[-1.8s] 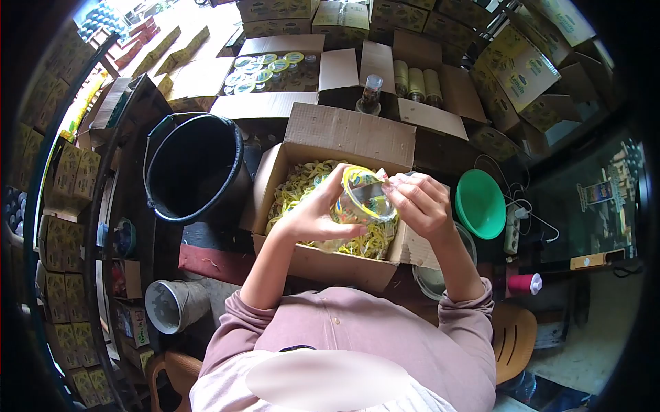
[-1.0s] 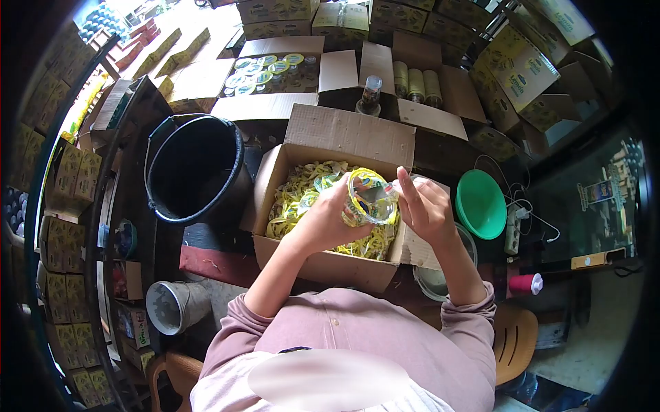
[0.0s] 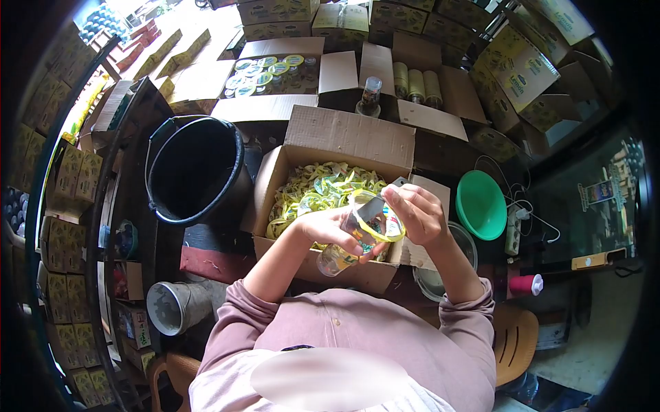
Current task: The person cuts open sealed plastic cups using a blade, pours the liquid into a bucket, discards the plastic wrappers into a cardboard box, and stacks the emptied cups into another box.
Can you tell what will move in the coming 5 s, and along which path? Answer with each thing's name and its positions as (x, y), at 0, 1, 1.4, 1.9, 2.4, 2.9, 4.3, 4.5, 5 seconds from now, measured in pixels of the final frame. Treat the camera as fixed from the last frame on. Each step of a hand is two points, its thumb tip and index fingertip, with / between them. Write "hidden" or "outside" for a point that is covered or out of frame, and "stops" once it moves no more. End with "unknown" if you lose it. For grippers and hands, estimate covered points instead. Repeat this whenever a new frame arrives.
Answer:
clear plastic cup with yellow rim: (357, 233) (357, 240) (359, 242) (350, 237) (352, 201) (331, 210) (251, 190) (250, 190) (248, 194)
small metal blade: (375, 205) (371, 205) (371, 203) (381, 166) (416, 176) (369, 209) (303, 187) (292, 196) (282, 199)
left hand: (361, 256)/(379, 242) (328, 236)/(384, 256) (325, 233)/(380, 260) (312, 233)/(376, 252) (351, 231)/(355, 182) (327, 234)/(326, 187) (266, 214)/(247, 162) (270, 212)/(248, 166) (261, 231)/(243, 171)
right hand: (387, 210)/(385, 187) (380, 208)/(381, 195) (377, 210)/(377, 196) (401, 170)/(395, 154) (423, 188)/(423, 171) (374, 225)/(365, 218) (307, 205)/(306, 195) (291, 212)/(292, 204) (279, 216)/(277, 211)

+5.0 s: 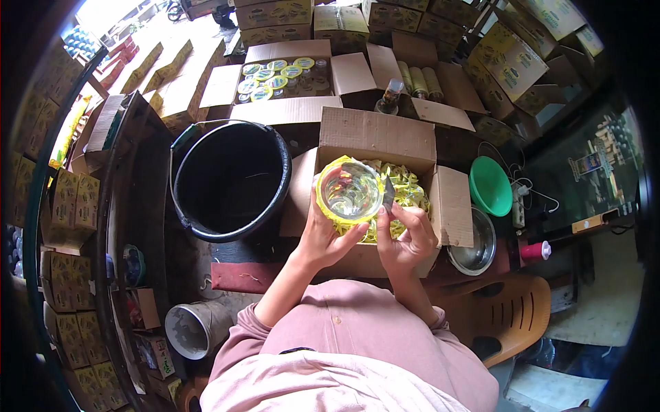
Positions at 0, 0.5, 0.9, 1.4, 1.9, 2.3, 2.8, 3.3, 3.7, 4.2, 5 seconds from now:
clear plastic cup with yellow rim: (350, 193) (353, 202) (345, 197) (349, 197) (355, 200) (357, 203) (363, 207) (359, 201) (359, 203) (357, 201) (352, 200)
left hand: (368, 227)/(338, 171) (371, 232)/(342, 177) (365, 227)/(336, 172) (367, 229)/(342, 176) (367, 231)/(349, 178) (366, 232)/(351, 179) stops

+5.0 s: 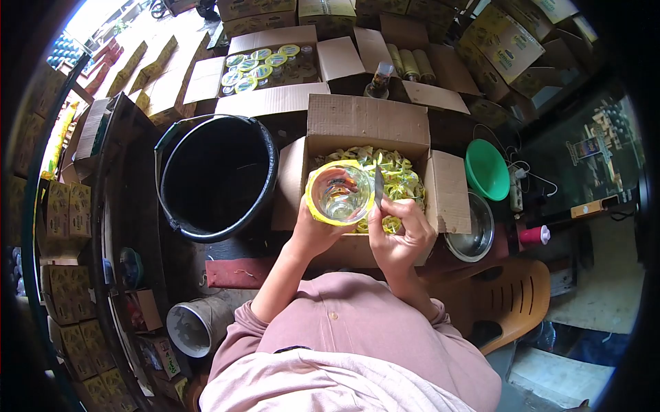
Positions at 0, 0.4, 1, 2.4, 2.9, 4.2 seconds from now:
clear plastic cup with yellow rim: (340, 194) (339, 192) (337, 191) (339, 195) (344, 201) (350, 211)
left hand: (363, 220)/(342, 173) (356, 216)/(339, 175) (350, 217)/(338, 173) (360, 220)/(339, 170) (366, 226)/(345, 175) (363, 236)/(358, 190)

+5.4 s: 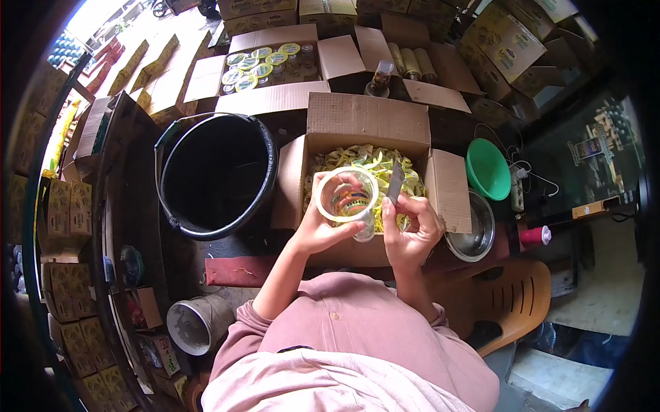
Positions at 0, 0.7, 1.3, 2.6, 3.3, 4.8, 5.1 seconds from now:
clear plastic cup with yellow rim: (349, 199) (346, 190) (350, 196) (350, 202) (352, 195) (353, 198) (361, 207)
left hand: (363, 227)/(346, 171) (368, 214)/(343, 167) (367, 224)/(351, 171) (364, 232)/(354, 176) (371, 219)/(354, 172) (367, 226)/(357, 178) (372, 235)/(366, 185)

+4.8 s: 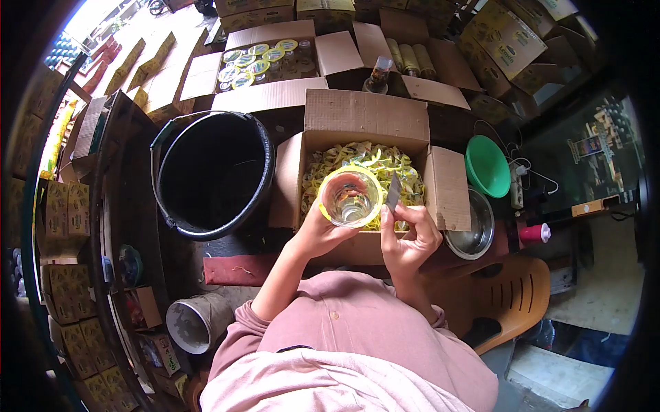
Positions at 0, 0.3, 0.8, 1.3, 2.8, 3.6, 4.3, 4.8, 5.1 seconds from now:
clear plastic cup with yellow rim: (352, 198) (360, 207) (356, 204) (358, 205) (354, 200) (362, 215) stops
left hand: (366, 226)/(355, 178) (371, 236)/(364, 185) (366, 232)/(360, 184) (365, 235)/(364, 189) (365, 227)/(356, 175) (363, 243)/(367, 194) (365, 249)/(371, 199) (366, 246)/(370, 195) (366, 244)/(362, 189)

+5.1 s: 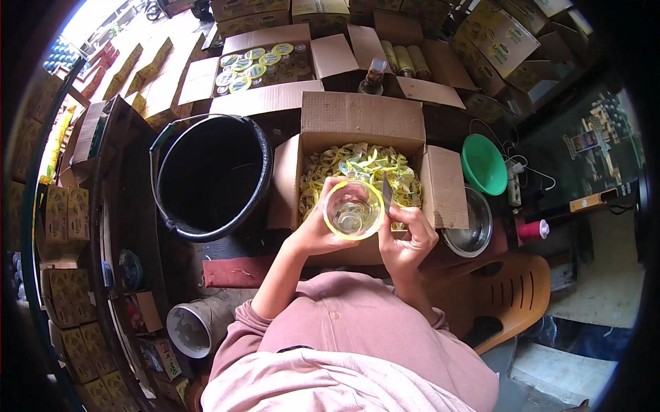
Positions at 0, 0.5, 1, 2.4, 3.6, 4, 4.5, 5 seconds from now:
left hand: (363, 240)/(358, 186) (365, 229)/(357, 175) (362, 239)/(361, 186) (361, 252)/(367, 197) (359, 236)/(356, 188) (356, 237)/(357, 190) (357, 238)/(364, 192) (361, 228)/(358, 180)

